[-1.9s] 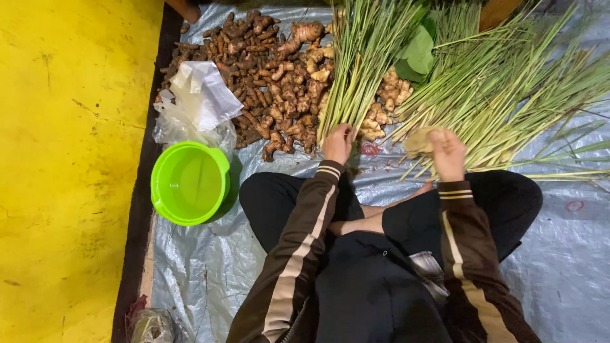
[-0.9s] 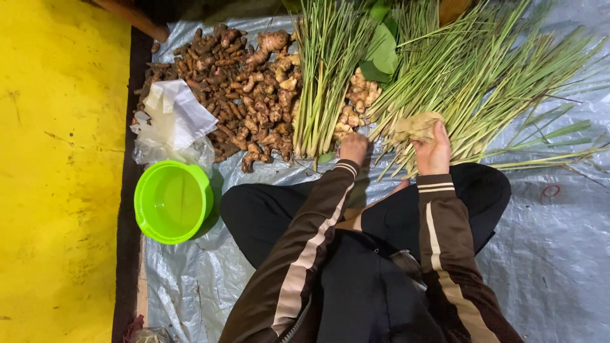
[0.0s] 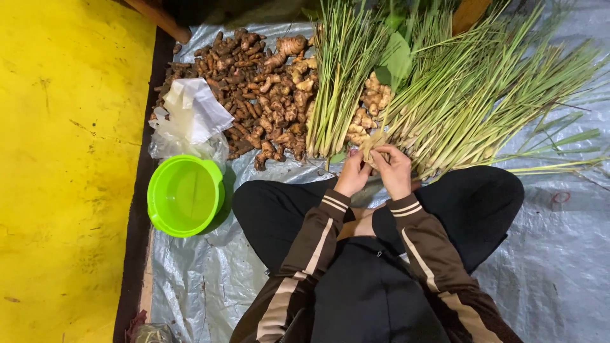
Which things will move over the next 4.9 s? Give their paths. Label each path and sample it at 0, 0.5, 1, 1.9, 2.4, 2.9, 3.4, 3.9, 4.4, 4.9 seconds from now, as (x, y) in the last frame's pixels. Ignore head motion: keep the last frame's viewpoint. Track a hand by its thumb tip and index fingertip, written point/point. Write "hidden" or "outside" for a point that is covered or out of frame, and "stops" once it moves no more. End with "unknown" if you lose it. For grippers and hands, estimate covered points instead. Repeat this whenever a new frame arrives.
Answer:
tan wiping cloth: (373, 146) (404, 130) (375, 146) (381, 146) (367, 162) (361, 166) (402, 148) (429, 140) (421, 143) (412, 142)
lemongrass stalk: (413, 100) (425, 118) (416, 117) (411, 109) (341, 97) (342, 103) (343, 91) hidden hidden hidden
left hand: (371, 160)/(376, 154) (371, 173)/(372, 170) (370, 163)/(371, 156) (361, 154)/(362, 145) (359, 139)/(361, 137) (354, 154)/(353, 143) (335, 143)/(332, 137) (361, 140)/(360, 133) (379, 155)/(381, 144) (382, 149)/(386, 146)
right hand: (370, 153)/(373, 149) (411, 121)/(426, 118) (376, 144)/(387, 131) (385, 147)/(392, 137) (372, 155)/(370, 150) (361, 162)/(365, 154) (409, 137)/(413, 130) (453, 131)/(447, 128) (444, 135)/(440, 134) (433, 131)/(424, 128)

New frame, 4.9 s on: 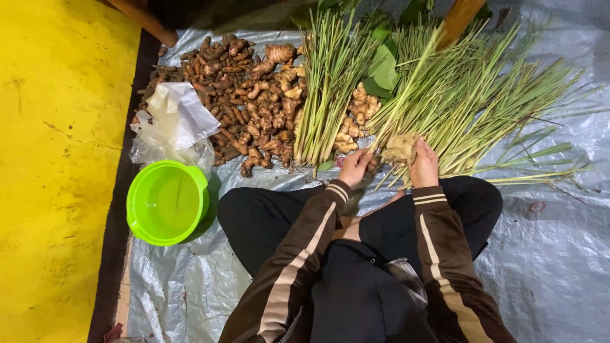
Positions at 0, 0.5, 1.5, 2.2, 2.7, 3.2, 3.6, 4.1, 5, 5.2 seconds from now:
tan wiping cloth: (399, 148) (367, 169) (415, 126) (359, 170) (357, 176) (356, 172) (360, 168) (390, 160) (418, 150) (415, 150)
lemongrass stalk: (404, 96) (414, 121) (421, 123) (411, 117) (370, 97) (335, 100) (322, 100) (345, 90) hidden hidden
left hand: (370, 155)/(374, 152) (360, 175)/(361, 175) (356, 173)/(365, 185) (350, 167)/(356, 181) (353, 161)/(354, 154) (349, 153)/(353, 148) (346, 150)/(349, 144) (324, 144)/(322, 137) (377, 142)/(375, 125) (381, 140)/(376, 119)
right hand: (419, 138)/(411, 135) (366, 166)/(369, 163) (418, 112)/(416, 115) (353, 166)/(356, 164) (350, 173)/(351, 168) (352, 167)/(351, 163) (363, 160)/(359, 159) (399, 149)/(397, 152) (430, 140)/(426, 145) (424, 140)/(419, 145)

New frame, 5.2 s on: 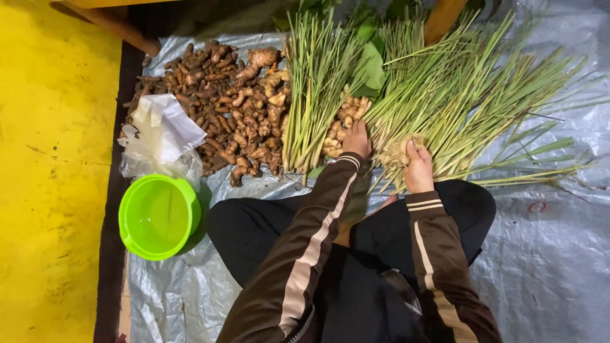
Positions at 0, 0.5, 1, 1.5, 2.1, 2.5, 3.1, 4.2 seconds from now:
tan wiping cloth: (400, 152) (404, 147) (404, 144) (391, 150) (353, 176) (348, 179) (330, 176) (341, 162)
lemongrass stalk: hidden (410, 90) (411, 104) (402, 113) (380, 127) (362, 125) (365, 126) (373, 136)
left hand: (370, 139)/(363, 118) (385, 147)/(374, 136) (368, 152)/(371, 143) (352, 164)/(356, 163) (341, 181)/(340, 176) (331, 183)/(332, 174) (330, 184)/(335, 180) (321, 173)/(327, 189)
right hand: (409, 140)/(404, 145) (413, 134)/(407, 137) (413, 133)/(408, 132) (397, 137)/(395, 133) (362, 174)/(362, 177) (363, 173)/(348, 170) (327, 178)/(329, 172) (339, 157)/(341, 156)

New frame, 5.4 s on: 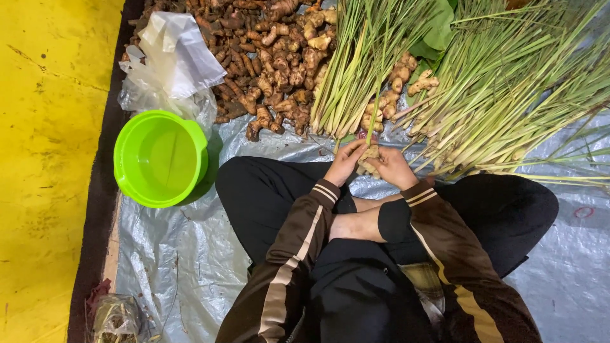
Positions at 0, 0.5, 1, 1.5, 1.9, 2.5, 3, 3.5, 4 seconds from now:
tan wiping cloth: (370, 159) (369, 156) (467, 122) (469, 121) (458, 122) (388, 144) (408, 130) (410, 130) (386, 144)
lemongrass stalk: (379, 81) (350, 77) (358, 62) hidden hidden hidden hidden hidden hidden
lemongrass stalk: hidden hidden hidden hidden (458, 87) (442, 103) (443, 116) (442, 117) (440, 107)
left hand: (367, 144)/(371, 138) (362, 138)/(363, 131) (343, 116)/(336, 106) (417, 134)/(408, 123) (401, 131)/(405, 131) (372, 159)/(375, 149) (371, 156)/(376, 145) (364, 149)/(364, 144) (367, 153)/(371, 147)
right hand: (364, 158)/(370, 162) (365, 151)/(365, 151) (483, 108)/(476, 111) (487, 120)/(485, 115) (483, 123)/(471, 115) (387, 138)/(388, 135) (417, 124)/(415, 124) (418, 123)/(416, 122) (380, 139)/(383, 134)

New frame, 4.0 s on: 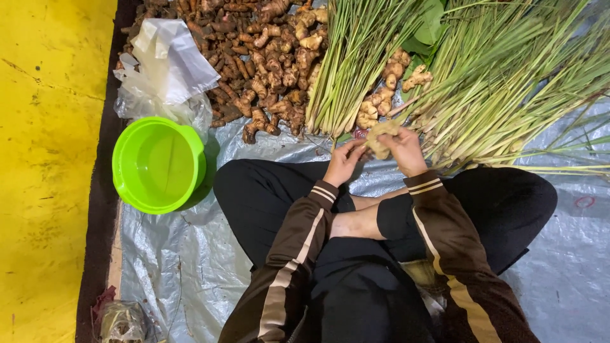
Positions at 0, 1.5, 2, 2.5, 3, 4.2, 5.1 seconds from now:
tan wiping cloth: (383, 137) (421, 118) (389, 129) (411, 116) (479, 110) (392, 130) (412, 112)
lemongrass stalk: (436, 97) (438, 109) (430, 95) (412, 92) (369, 59) hidden hidden
lemongrass stalk: hidden hidden hidden hidden hidden (428, 71) (422, 103)
left hand: (365, 147)/(368, 141) (367, 154)/(367, 145) (369, 154)/(368, 145) (355, 136)/(354, 133) (352, 118)/(341, 117) (377, 140)/(382, 136) (355, 150)/(357, 148)
right hand: (377, 133)/(379, 128) (428, 108)/(425, 106) (381, 127)/(384, 122) (417, 107)/(415, 102) (491, 108)/(495, 103) (389, 137)/(390, 131) (437, 110)/(420, 101)

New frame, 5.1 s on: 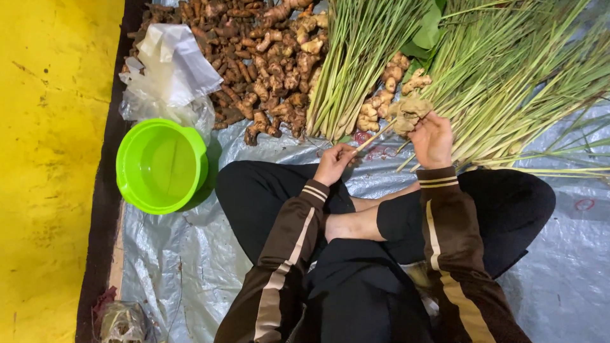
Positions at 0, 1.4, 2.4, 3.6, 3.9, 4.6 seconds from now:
tan wiping cloth: (410, 113) (358, 151) (356, 153) (489, 121) (441, 146) (406, 138)
lemongrass stalk: (419, 105) (368, 80) (363, 78) hidden hidden hidden
left hand: (354, 152)/(356, 150) (348, 140)/(349, 135) (349, 137)/(347, 129) (419, 140)/(412, 127) (420, 129)/(419, 126) (389, 139)/(390, 149)
right hand: (434, 112)/(417, 103) (353, 150)/(364, 153) (353, 146)/(354, 146) (523, 98)/(511, 101) (469, 115)/(463, 112) (406, 124)/(405, 128)

